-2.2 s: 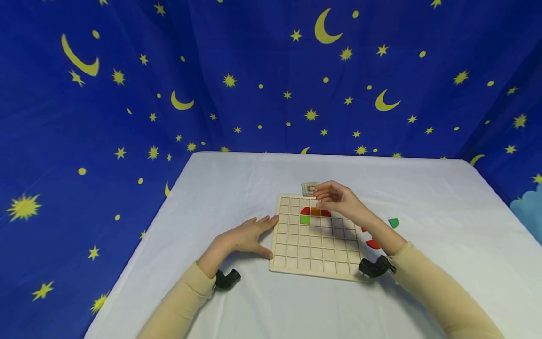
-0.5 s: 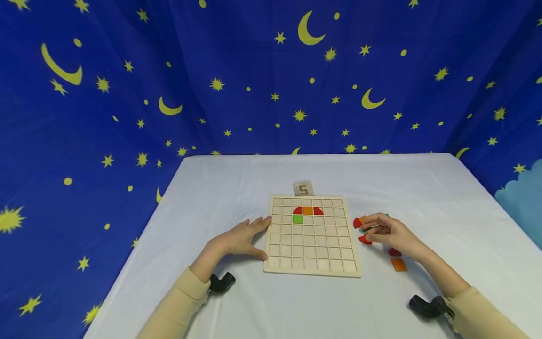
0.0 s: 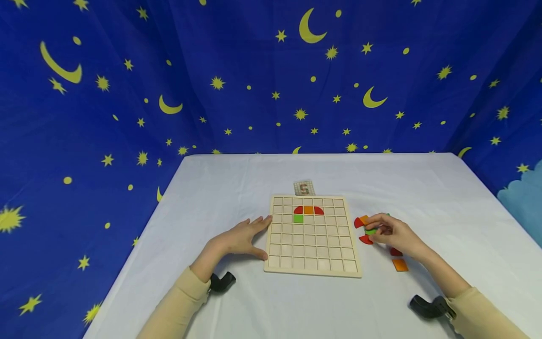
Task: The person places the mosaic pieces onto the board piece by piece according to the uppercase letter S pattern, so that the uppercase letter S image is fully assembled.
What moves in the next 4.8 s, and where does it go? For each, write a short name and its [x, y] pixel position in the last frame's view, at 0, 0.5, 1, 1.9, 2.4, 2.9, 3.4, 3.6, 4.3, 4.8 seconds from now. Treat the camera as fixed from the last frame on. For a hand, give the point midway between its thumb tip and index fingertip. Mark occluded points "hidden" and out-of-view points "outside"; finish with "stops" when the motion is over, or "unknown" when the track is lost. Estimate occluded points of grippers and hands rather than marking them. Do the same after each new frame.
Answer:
red quarter-circle mosaic piece: [366, 239] [365, 239] [364, 239] [365, 238] [367, 241] [367, 240] [367, 237] [367, 232] [354, 213] [325, 214]
right hand: [365, 230] [365, 233] [361, 235] [363, 237] [363, 236] [363, 239] [364, 235] [367, 227] [353, 212] [325, 210]

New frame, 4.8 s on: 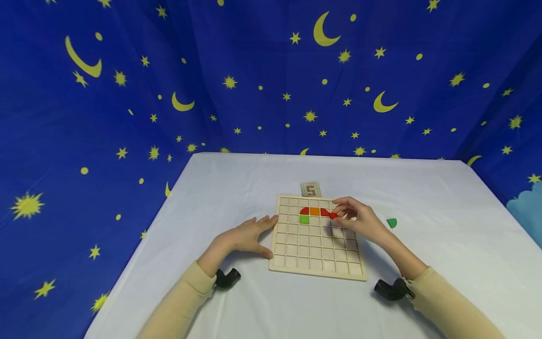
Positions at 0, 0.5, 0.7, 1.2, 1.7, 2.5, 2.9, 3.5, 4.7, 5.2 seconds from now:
red quarter-circle mosaic piece: [333, 216] [318, 219] [313, 218] [305, 224] stops
right hand: [333, 212] [316, 215] [310, 216] [302, 223] [300, 225] [301, 227] [300, 221] [303, 211] [373, 203] [373, 217]

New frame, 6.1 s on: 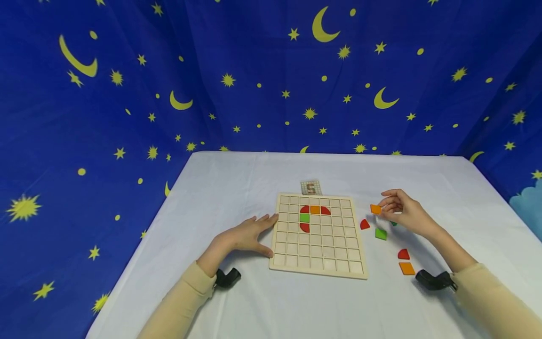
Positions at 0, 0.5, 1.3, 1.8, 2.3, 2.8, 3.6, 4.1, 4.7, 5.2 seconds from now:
orange square mosaic piece: [376, 209] [366, 203] [335, 207] [321, 216] [316, 227] stops
right hand: [380, 206] [370, 200] [337, 204] [323, 212] [317, 224] [315, 224] [326, 199] [370, 197] [410, 203] [402, 211]

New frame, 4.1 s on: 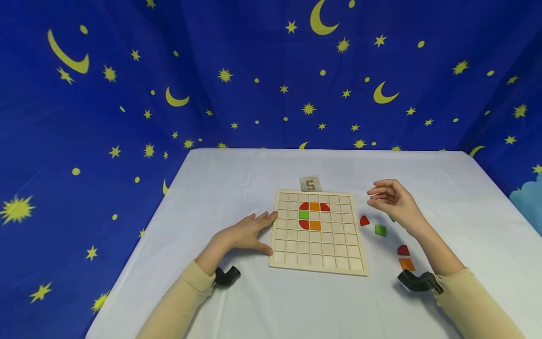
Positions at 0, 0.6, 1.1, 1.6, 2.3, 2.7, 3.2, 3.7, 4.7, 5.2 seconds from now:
dark green quarter-circle mosaic piece: [393, 219] [393, 219] [393, 219] [394, 215] [394, 215] [393, 215] [400, 204] [398, 198] [353, 205] [337, 210]
right hand: [370, 194] [410, 200] [402, 207] [393, 210] [393, 210] [391, 211] [399, 199] [397, 194] [352, 201] [335, 207]

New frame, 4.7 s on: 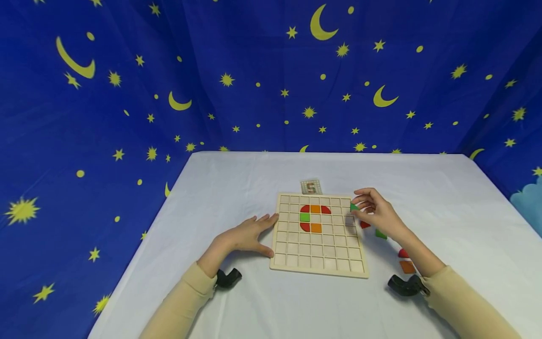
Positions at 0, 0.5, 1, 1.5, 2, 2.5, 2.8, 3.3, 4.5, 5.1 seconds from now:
dark green quarter-circle mosaic piece: [353, 207] [338, 212] [331, 214] [330, 215] [327, 219] [326, 226] stops
right hand: [352, 203] [335, 209] [329, 211] [327, 211] [324, 218] [322, 224] [321, 225] [323, 219] [370, 206] [383, 213]

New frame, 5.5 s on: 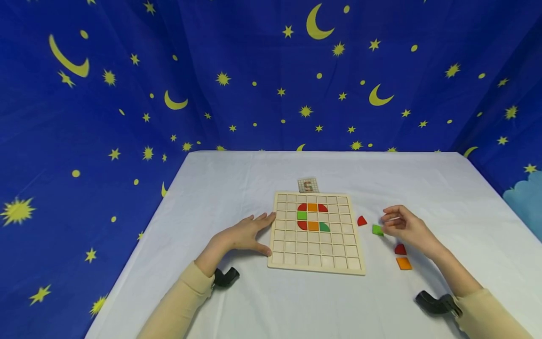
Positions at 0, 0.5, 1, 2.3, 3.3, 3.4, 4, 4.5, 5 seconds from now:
light green square mosaic piece: [378, 230] [378, 229] [379, 227] [357, 215] [329, 227] [327, 230] [325, 235] stops
right hand: [381, 220] [379, 227] [381, 224] [359, 213] [330, 225] [328, 227] [324, 232] stops

